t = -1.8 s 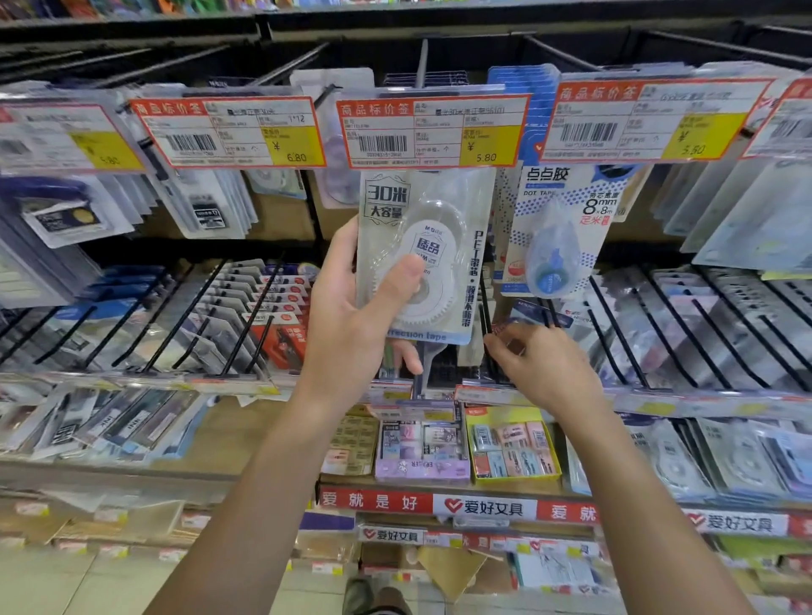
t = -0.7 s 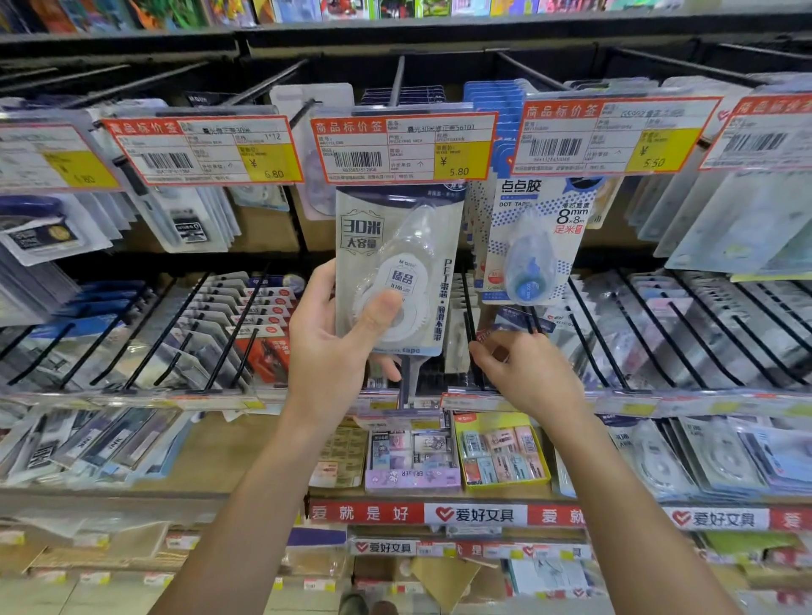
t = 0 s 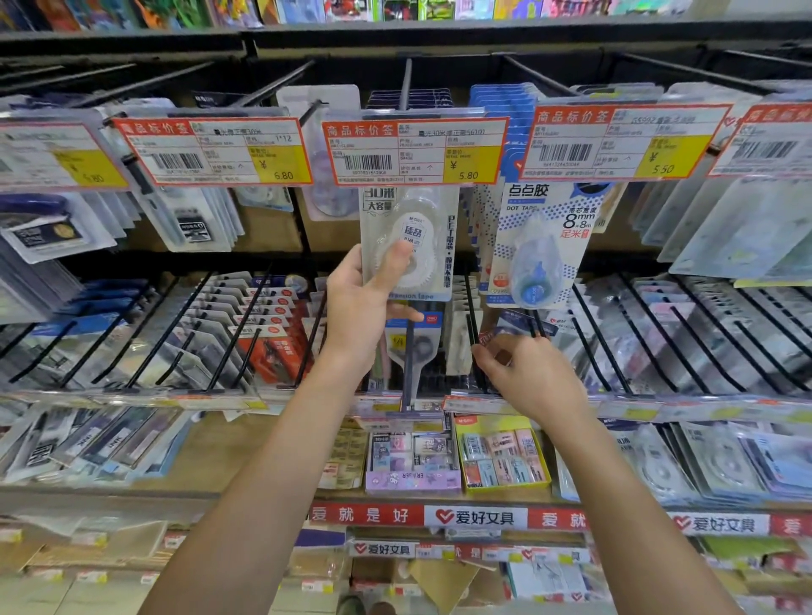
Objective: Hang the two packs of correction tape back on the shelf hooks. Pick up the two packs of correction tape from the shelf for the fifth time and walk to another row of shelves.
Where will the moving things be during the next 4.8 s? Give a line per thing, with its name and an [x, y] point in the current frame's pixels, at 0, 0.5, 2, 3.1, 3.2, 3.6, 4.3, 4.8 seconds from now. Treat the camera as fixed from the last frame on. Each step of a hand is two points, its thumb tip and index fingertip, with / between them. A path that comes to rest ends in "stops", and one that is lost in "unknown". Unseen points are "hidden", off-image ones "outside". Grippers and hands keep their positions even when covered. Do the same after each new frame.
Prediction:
left hand: [404, 242]/[403, 236] [402, 221]/[404, 221] [398, 436]/[368, 406] outside outside outside outside outside
right hand: [475, 341]/[484, 358] [476, 341]/[483, 357] [529, 463]/[545, 429] outside outside outside outside outside

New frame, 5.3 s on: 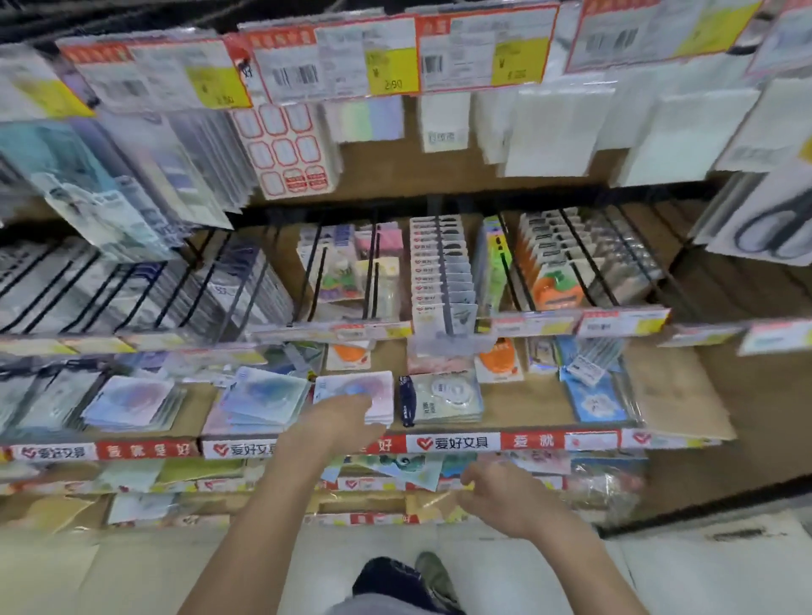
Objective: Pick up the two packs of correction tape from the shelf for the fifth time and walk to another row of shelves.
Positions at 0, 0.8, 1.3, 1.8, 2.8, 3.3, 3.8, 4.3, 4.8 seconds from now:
correction tape pack with navy header: [441, 397] [441, 397] [436, 396] [465, 391] [518, 389] [524, 391] [510, 402] [432, 460] [280, 535]
correction tape pack with navy header: hidden hidden hidden [421, 401] [438, 394] [432, 398] [447, 436] [362, 526] outside
left hand: [382, 422]/[370, 397] [319, 529]/[292, 523] [420, 530]/[391, 523] [437, 534]/[405, 527] [464, 376]/[452, 421] [455, 392]/[433, 421] [452, 439]/[430, 429] [368, 540]/[363, 536] outside
right hand: [456, 489]/[464, 483] [434, 389]/[435, 387] [440, 405]/[450, 385] [459, 396]/[458, 373] [512, 381]/[516, 382] [515, 382]/[521, 385] [506, 400]/[505, 395] [428, 461]/[427, 458] [269, 536]/[269, 524]

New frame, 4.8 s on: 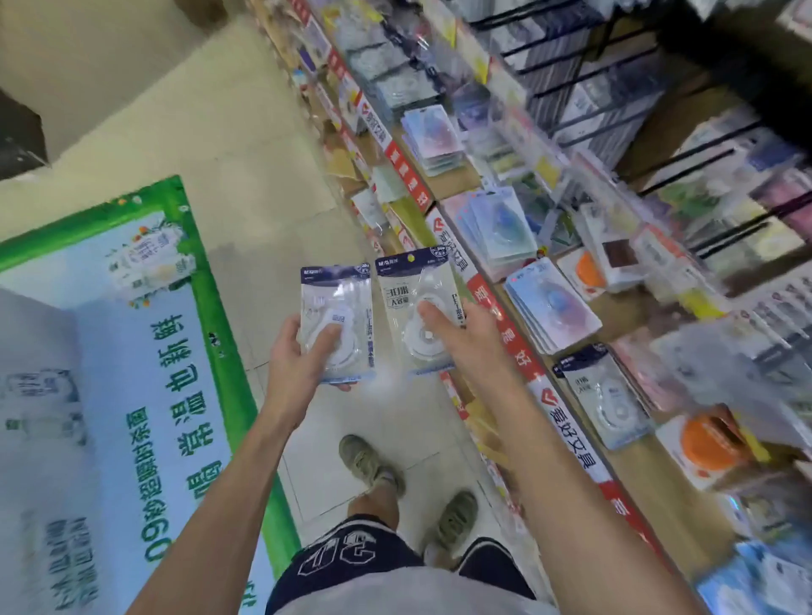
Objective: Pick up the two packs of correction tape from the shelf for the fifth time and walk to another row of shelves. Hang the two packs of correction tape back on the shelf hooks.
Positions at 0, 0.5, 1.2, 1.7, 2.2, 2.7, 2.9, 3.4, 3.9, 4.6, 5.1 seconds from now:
correction tape pack with navy header: [422, 309] [255, 203] [170, 70] outside outside outside outside outside outside outside outside
correction tape pack with navy header: [337, 322] [172, 235] [93, 108] outside outside outside outside outside outside outside outside
left hand: [338, 327]/[328, 321] [183, 242]/[171, 231] [89, 98]/[75, 104] outside outside outside outside outside outside outside outside
right hand: [419, 301]/[423, 297] [241, 185]/[253, 184] [156, 54]/[168, 65] outside outside outside outside outside outside outside outside

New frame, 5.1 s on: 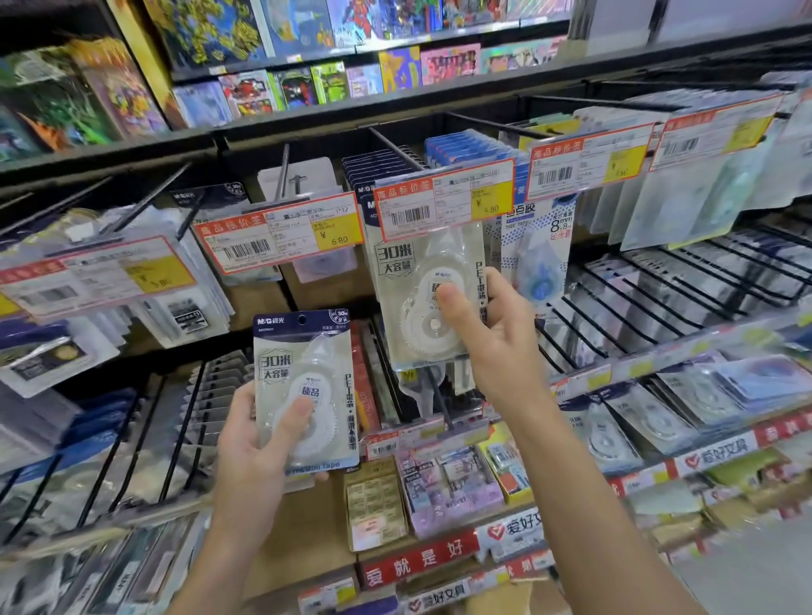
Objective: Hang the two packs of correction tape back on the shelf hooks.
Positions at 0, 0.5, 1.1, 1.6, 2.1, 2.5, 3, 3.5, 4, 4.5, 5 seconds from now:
correction tape pack with navy header: [430, 275] [434, 271] [432, 281] [425, 267] [425, 276] [440, 287] [442, 289] [415, 270] [401, 253] [403, 249] [413, 244]
correction tape pack with navy header: [306, 391] [309, 382] [316, 383] [315, 381] [307, 382] [313, 375] [319, 372] [305, 374] [293, 376] [294, 376] [332, 375]
left hand: [305, 402]/[295, 382] [307, 393]/[296, 372] [312, 397]/[303, 376] [310, 395]/[303, 376] [302, 393]/[294, 376] [306, 386]/[298, 364] [312, 384]/[305, 363] [299, 386]/[291, 360] [287, 388]/[280, 366] [294, 380]/[279, 366] [338, 380]/[320, 363]
right hand: [444, 287]/[464, 307] [447, 262]/[443, 271] [437, 282]/[436, 298] [431, 269]/[432, 287] [440, 276]/[440, 305] [454, 285]/[454, 312] [456, 292]/[450, 322] [424, 273]/[444, 323] [412, 258]/[434, 296] [409, 249]/[430, 277] [425, 320]/[444, 319]

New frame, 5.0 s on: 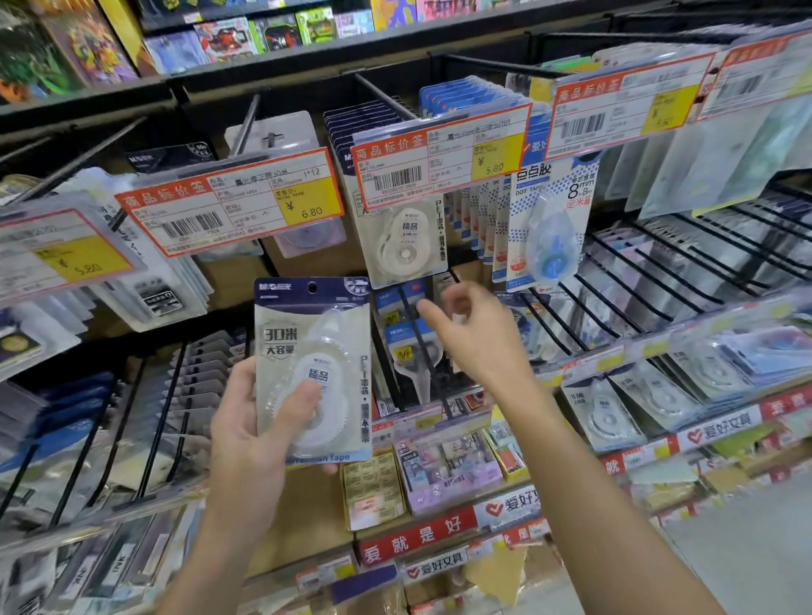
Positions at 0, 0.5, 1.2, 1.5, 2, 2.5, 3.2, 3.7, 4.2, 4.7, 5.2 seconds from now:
correction tape pack with navy header: [313, 370] [398, 321] [401, 287] [418, 259] [418, 262] [400, 273] [399, 237] [402, 228] [402, 222] [402, 229] [402, 229]
left hand: [319, 378]/[300, 356] [404, 344]/[378, 306] [409, 304]/[374, 265] [424, 264]/[392, 235] [418, 266]/[394, 251] [394, 285]/[376, 251] [397, 242]/[397, 241] [397, 235]/[387, 251] [407, 234]/[393, 263] [399, 329]/[367, 325] [448, 546]/[408, 501]
right hand: [421, 300]/[442, 297] [458, 341]/[481, 318] [465, 339]/[480, 311] [465, 339]/[477, 317] [465, 340]/[478, 324] [466, 336]/[478, 308] [467, 336]/[480, 310] [468, 337]/[479, 311] [468, 339]/[479, 312] [469, 347]/[492, 333] [552, 485]/[564, 439]

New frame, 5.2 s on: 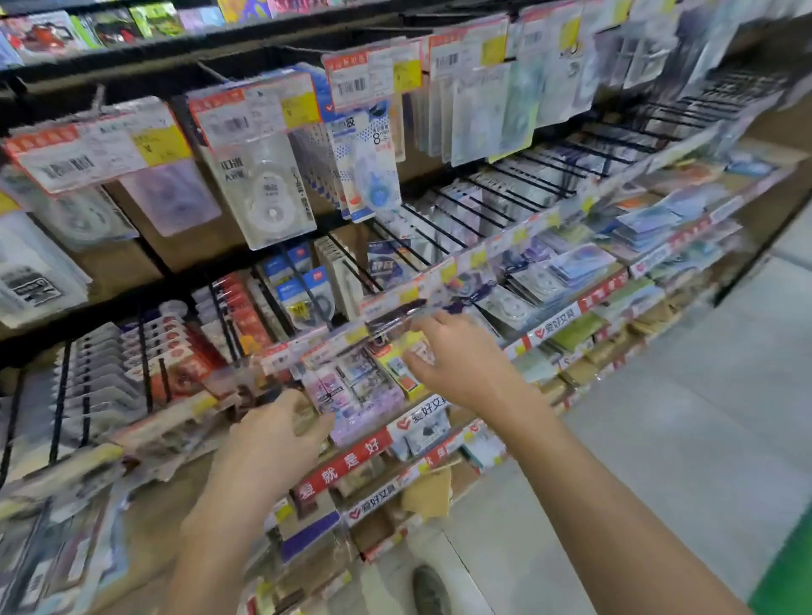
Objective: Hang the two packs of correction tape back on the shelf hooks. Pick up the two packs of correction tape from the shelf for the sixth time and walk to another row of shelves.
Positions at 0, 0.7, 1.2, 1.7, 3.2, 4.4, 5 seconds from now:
correction tape pack with navy header: hidden hidden hidden [703, 191] [703, 191] [698, 191] [734, 163]
left hand: [337, 406]/[306, 394] [764, 425]/[723, 401] outside outside [769, 154]/[754, 163] outside/[807, 206] [790, 183]/[776, 197]
right hand: [403, 347]/[412, 320] [798, 443]/[789, 438] outside outside [772, 157]/[764, 163] [717, 191]/[688, 186] [743, 161]/[728, 168]

